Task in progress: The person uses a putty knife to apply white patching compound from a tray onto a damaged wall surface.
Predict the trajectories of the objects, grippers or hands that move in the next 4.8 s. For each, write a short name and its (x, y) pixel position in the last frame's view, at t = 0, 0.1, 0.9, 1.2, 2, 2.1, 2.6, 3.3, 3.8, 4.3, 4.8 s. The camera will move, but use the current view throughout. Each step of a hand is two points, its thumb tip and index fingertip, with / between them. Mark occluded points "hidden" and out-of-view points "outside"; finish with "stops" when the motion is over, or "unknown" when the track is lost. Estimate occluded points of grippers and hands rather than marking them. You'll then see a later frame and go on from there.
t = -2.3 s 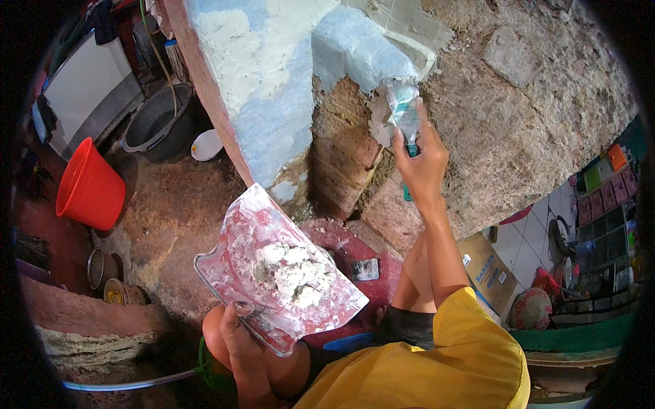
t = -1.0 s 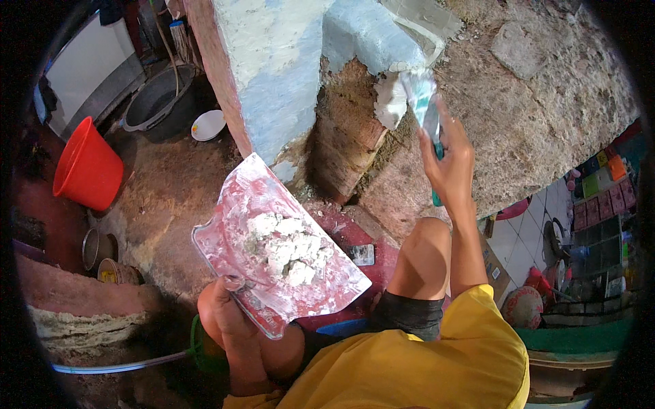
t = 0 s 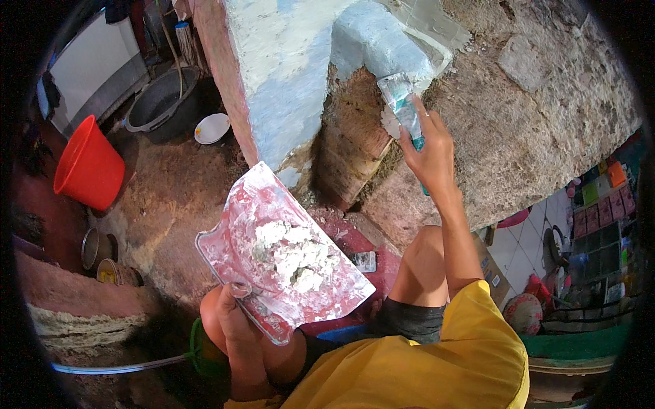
putty knife with teal handle: (409, 119) (409, 120) (417, 112) (417, 113) (381, 167) (345, 222) (422, 132) (415, 122) (420, 117) (362, 240) (406, 248)
left hand: (236, 285)/(248, 268) (236, 285)/(249, 269) (229, 281)/(244, 273) (236, 284)/(245, 273) (234, 281)/(246, 270) (236, 280)/(248, 269) (228, 285)/(235, 264) (229, 285)/(234, 271) (229, 281)/(237, 272) (241, 277)/(253, 273) (247, 271)/(263, 273)
right hand: (408, 130)/(417, 97) (408, 131)/(414, 97) (418, 129)/(426, 99) (416, 128)/(425, 100) (388, 188)/(381, 145) (364, 239)/(336, 205) (422, 151)/(435, 120) (411, 135)/(426, 112) (412, 133)/(432, 111) (381, 253)/(359, 226) (420, 255)/(397, 230)

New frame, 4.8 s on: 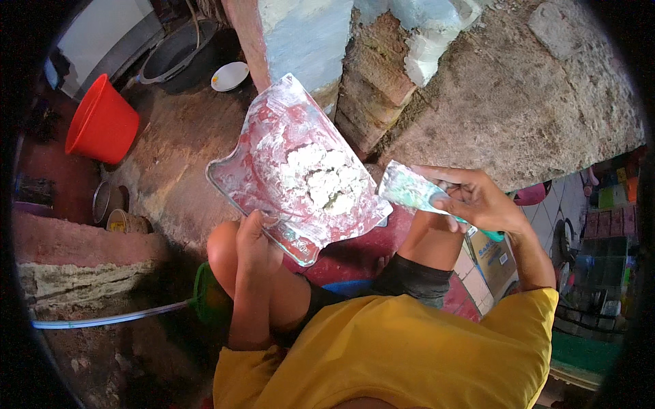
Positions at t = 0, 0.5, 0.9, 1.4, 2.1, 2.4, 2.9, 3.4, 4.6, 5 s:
putty knife with teal handle: (428, 195) (415, 190) (425, 169) (483, 81) (492, 47) (491, 44) (490, 38) (490, 36) (478, 28) (478, 41)
left hand: (261, 201)/(277, 205) (264, 212)/(273, 196) (275, 211)/(285, 183) (265, 205)/(284, 181) (278, 215)/(285, 213) (276, 215)/(284, 194) (275, 214)/(281, 192) (273, 213)/(281, 188) (274, 210)/(286, 190) (267, 203)/(283, 187)
right hand: (441, 204)/(420, 176) (421, 200)/(407, 163) (432, 194)/(421, 143) (501, 89)/(499, 81) (496, 32)/(513, 44) (495, 27)/(509, 37) (494, 24)/(507, 30) (494, 22)/(506, 22) (483, 15)/(501, 21) (484, 27)/(497, 24)

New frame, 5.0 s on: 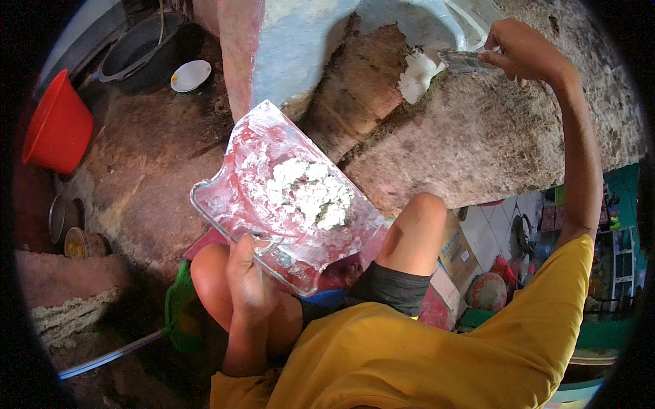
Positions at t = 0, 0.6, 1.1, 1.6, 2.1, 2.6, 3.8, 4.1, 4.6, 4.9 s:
putty knife with teal handle: (474, 62) (474, 66) (485, 57) (480, 64) (482, 65) (482, 69) (483, 59) (489, 62) (491, 55) (480, 70)
left hand: (254, 231)/(268, 211) (260, 240)/(261, 208) (260, 236)/(274, 207) (261, 239)/(264, 196) (248, 232)/(267, 203) (259, 237)/(263, 199) (263, 240)/(261, 199) (259, 238)/(266, 203) (252, 232)/(269, 206) (259, 232)/(271, 201)
right hand: (484, 51)/(496, 48) (486, 59)/(498, 57) (497, 50)/(511, 52) (489, 51)/(505, 49) (490, 52)/(503, 55) (492, 55)/(506, 56) (500, 63)/(515, 52) (505, 63)/(523, 54) (501, 44)/(523, 47) (498, 72)/(513, 80)

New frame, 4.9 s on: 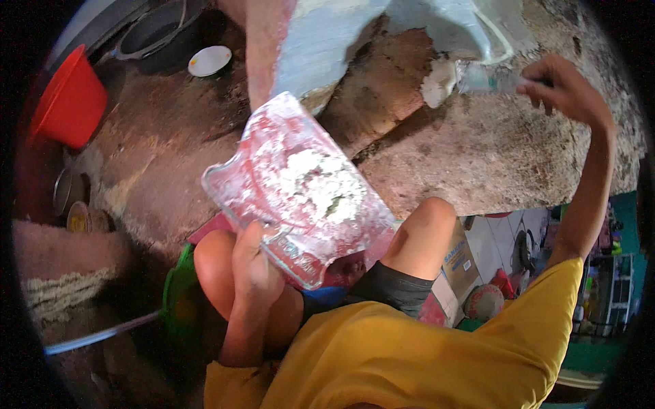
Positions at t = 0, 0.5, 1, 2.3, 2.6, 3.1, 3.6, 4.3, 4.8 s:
putty knife with teal handle: (499, 80) (406, 184) (441, 163) (444, 207) (441, 204) (445, 196) (448, 188) (434, 172) (417, 172)
red plastic tray of patching compound: (297, 191) (325, 206) (323, 197) (325, 198) (329, 202) (333, 204) (338, 206) (316, 187) (313, 183)
left hand: (269, 222)/(283, 192) (269, 234)/(291, 204) (266, 223)/(286, 201) (282, 237)/(293, 191) (286, 237)/(291, 191) (289, 237)/(300, 198) (285, 228)/(312, 196) (279, 234)/(279, 186) (280, 230)/(273, 183)
right hand: (517, 84)/(531, 93) (416, 172)/(431, 176) (458, 178)/(443, 152) (465, 213)/(448, 192) (460, 210)/(443, 187) (463, 210)/(445, 179) (467, 184)/(460, 202) (463, 207)/(451, 174) (447, 210)/(434, 177)

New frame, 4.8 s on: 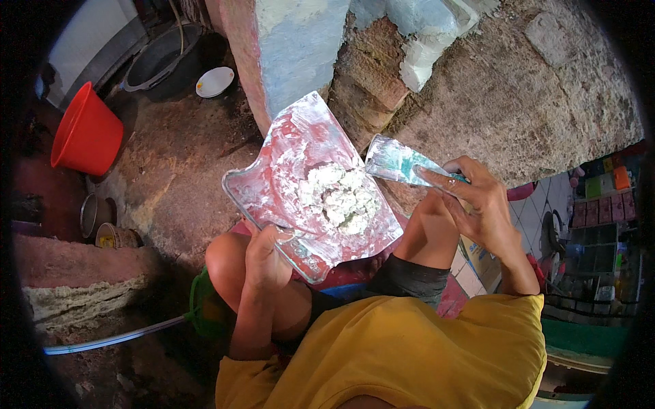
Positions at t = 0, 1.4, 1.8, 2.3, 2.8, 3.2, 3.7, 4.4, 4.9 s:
putty knife with teal handle: (411, 168) (484, 56) (485, 48) (479, 51) (474, 27) (482, 26) (475, 18) (476, 21) (467, 35)
left hand: (285, 235)/(277, 192) (285, 227)/(290, 191) (286, 227)/(280, 188) (285, 226)/(292, 196) (284, 222)/(294, 199) (281, 222)/(292, 196) (283, 220)/(293, 191) stops
right hand: (447, 203)/(427, 171) (509, 56)/(495, 49) (508, 46)/(498, 42) (498, 43)/(495, 42) (495, 18)/(492, 16) (506, 17)/(504, 15) (495, 8)/(497, 9) (497, 13)/(498, 5) (488, 22)/(488, 13)

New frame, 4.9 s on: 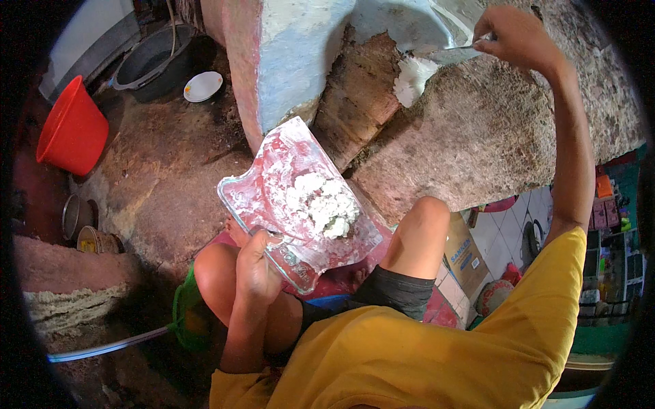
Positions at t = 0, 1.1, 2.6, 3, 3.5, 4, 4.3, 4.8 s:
putty knife with teal handle: (461, 53) (458, 54) (446, 56) (446, 59) (444, 58) (455, 54) (441, 61) (438, 53)
right hand: (482, 41)/(483, 33) (481, 42)/(485, 34) (463, 38)/(465, 31) (468, 43)/(467, 32) (468, 42)/(469, 35) (471, 37)/(474, 28) (463, 45)/(464, 37) (465, 25)/(469, 28)

